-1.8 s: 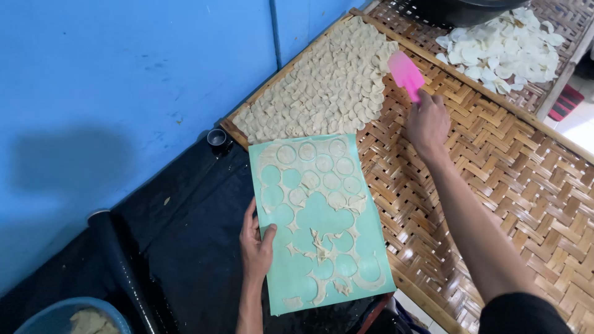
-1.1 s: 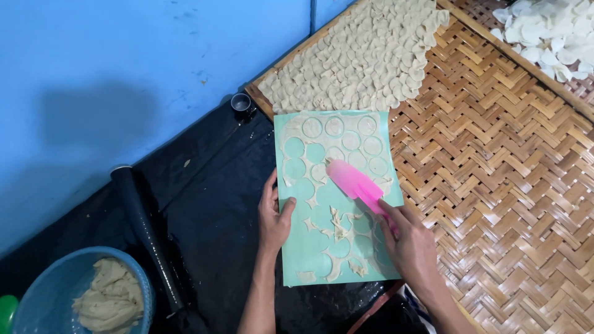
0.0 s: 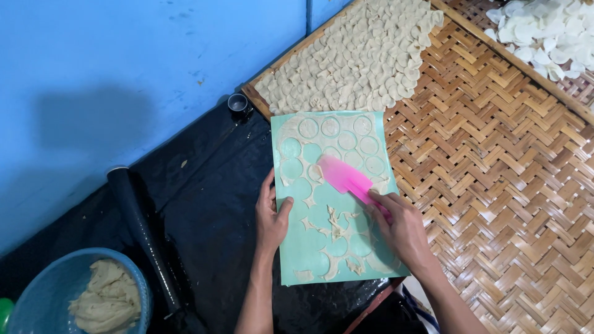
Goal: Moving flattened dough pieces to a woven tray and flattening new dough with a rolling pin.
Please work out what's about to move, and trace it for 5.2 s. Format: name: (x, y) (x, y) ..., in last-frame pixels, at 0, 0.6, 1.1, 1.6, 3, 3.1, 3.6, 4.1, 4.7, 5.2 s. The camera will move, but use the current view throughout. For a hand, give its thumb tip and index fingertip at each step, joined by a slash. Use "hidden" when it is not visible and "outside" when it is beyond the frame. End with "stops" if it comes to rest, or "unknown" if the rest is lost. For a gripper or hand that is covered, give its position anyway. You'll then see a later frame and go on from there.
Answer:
pink spatula: (347, 179) (355, 173) (436, 93) (440, 66) (412, 156) (408, 153) (397, 150) (386, 163) (375, 154) (419, 106)
green plastic sheet: (336, 197) (336, 196) (335, 197) (335, 196) (343, 187) (341, 189) stops
flat dough round: (315, 173) (330, 159) (415, 72) (422, 47) hidden hidden hidden hidden hidden hidden
flat dough round: (347, 140) (347, 140) (347, 140) (347, 140) (347, 140) (347, 140) (347, 140) (347, 140) (355, 132) (404, 81)
left hand: (291, 199)/(275, 169) (291, 199)/(276, 169) (290, 196)/(275, 167) (289, 195)/(275, 165) (300, 185)/(297, 173) (299, 188)/(295, 177) (298, 192)/(294, 180) (299, 195)/(294, 182) (295, 192)/(290, 178) (296, 192)/(289, 178)
right hand: (370, 208)/(370, 193) (382, 211)/(375, 202) (442, 125)/(445, 118) (443, 92)/(448, 86) (427, 192)/(430, 179) (425, 191)/(428, 178) (415, 184)/(417, 170) (401, 195)/(403, 182) (393, 188)/(388, 181) (429, 140)/(432, 131)

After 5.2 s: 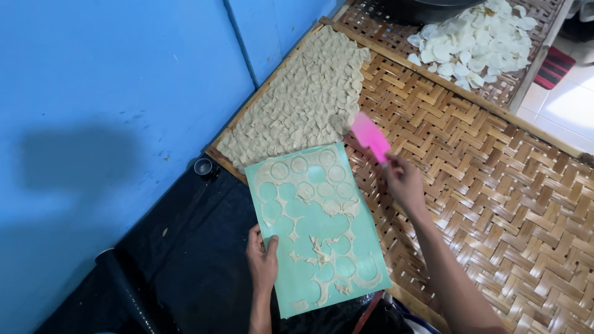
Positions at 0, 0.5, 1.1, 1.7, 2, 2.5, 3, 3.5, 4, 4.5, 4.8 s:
pink spatula: (370, 136) (388, 66) (391, 62) (397, 127) (369, 181) (333, 175) (328, 175) (322, 171) (350, 142) (396, 72) (398, 74)
flat dough round: (350, 120) (371, 51) (374, 61) stops
flat dough round: (298, 164) (298, 164) (298, 164) (298, 164) (298, 164) (298, 164) (298, 164) (298, 164) (331, 124) (383, 57) (379, 60)
right hand: (386, 165)/(387, 155) (396, 90)/(400, 84) (404, 87)/(405, 73) (406, 157)/(411, 145) (386, 216)/(390, 202) (351, 205)/(352, 190) (347, 202)/(348, 188) (341, 197)/(341, 185) (366, 170)/(363, 163) (403, 96)/(407, 90) (405, 96)/(410, 88)

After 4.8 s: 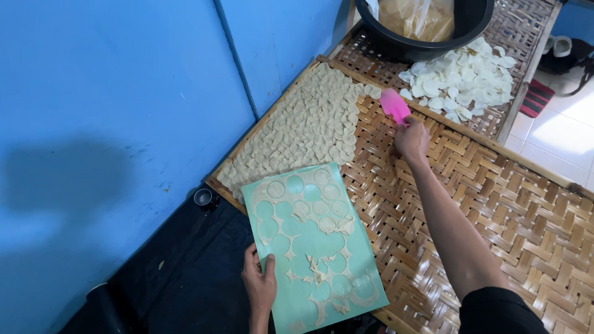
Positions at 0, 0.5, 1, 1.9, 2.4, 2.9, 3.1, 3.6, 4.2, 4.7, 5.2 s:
pink spatula: (394, 106) (398, 115) (347, 196) (301, 205) (314, 194) (395, 130) (399, 113) (401, 111) (361, 191) (362, 211) (360, 208)
flat dough round: (276, 189) (276, 189) (276, 189) (276, 189) (287, 183) (378, 117) (382, 101) (386, 107) stops
right hand: (401, 126)/(406, 118) (411, 142)/(413, 129) (366, 225)/(368, 210) (321, 230)/(320, 216) (334, 224)/(333, 212) (402, 156)/(407, 146) (404, 137)/(410, 130) (408, 134)/(412, 121) (378, 221)/(379, 207) (377, 242)/(379, 228) (374, 238)/(376, 225)

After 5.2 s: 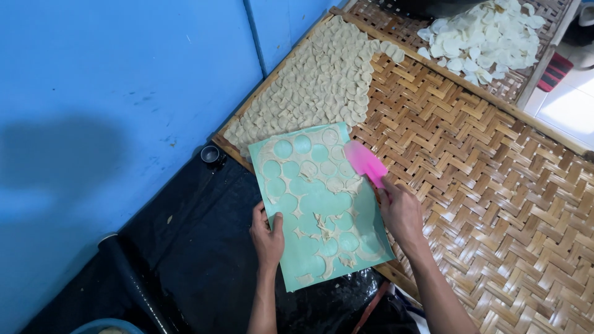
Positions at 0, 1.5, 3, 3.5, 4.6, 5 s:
pink spatula: (367, 162) (389, 59) (358, 175) (351, 176) (386, 68) (388, 68)
flat dough round: (338, 153) (372, 46) hidden hidden hidden hidden
flat dough round: (328, 169) (328, 169) (328, 169) (328, 169) (371, 55) (372, 54)
right hand: (380, 191)/(382, 179) (395, 83)/(399, 75) (379, 202)/(378, 189) (374, 203)/(371, 190) (394, 93)/(398, 85) (401, 97)/(402, 78)

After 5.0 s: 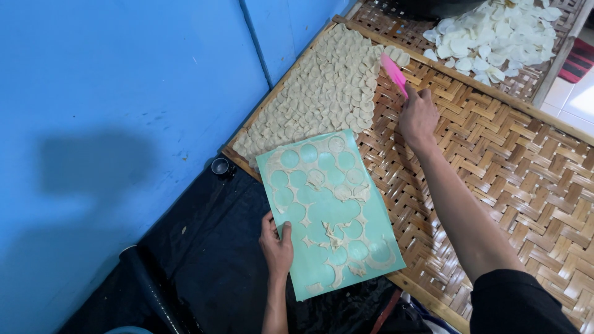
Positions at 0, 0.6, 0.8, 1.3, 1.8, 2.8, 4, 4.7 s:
pink spatula: (394, 74) (372, 170) (383, 182) (380, 185) (378, 185) (400, 90) (371, 158) (365, 157)
flat dough round: (355, 177) (355, 177) (355, 177) (355, 177) (355, 177) (382, 75) hidden hidden
right hand: (409, 102)/(409, 83) (390, 196)/(391, 184) (403, 211)/(405, 198) (404, 210)/(403, 199) (401, 210)/(401, 200) (408, 114)/(411, 107) (390, 184)/(391, 174) (382, 183)/(383, 171)

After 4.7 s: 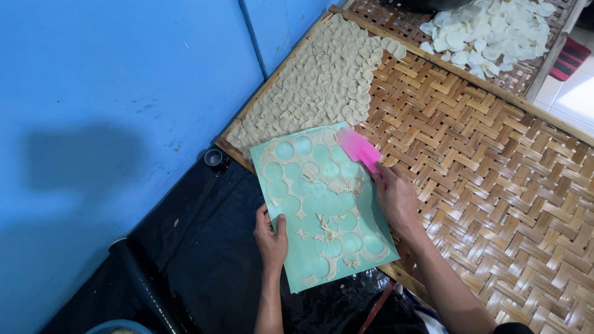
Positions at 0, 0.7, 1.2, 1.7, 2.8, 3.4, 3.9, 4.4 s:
pink spatula: (360, 149) (362, 142) (394, 85) (392, 79) (338, 177) (336, 169) (352, 145) (384, 110)
flat dough round: (332, 137) (338, 126) (379, 68) (375, 68) hidden hidden hidden hidden
flat dough round: (311, 171) (311, 171) (311, 171) (311, 171) (311, 171) (313, 159) (330, 133) (368, 95)
right hand: (377, 175)/(378, 164) (376, 172)/(375, 161) (401, 111)/(406, 102) (405, 111)/(405, 88) (362, 201)/(359, 187) (361, 199)/(357, 189) (378, 173)/(371, 166) (398, 137)/(398, 127)

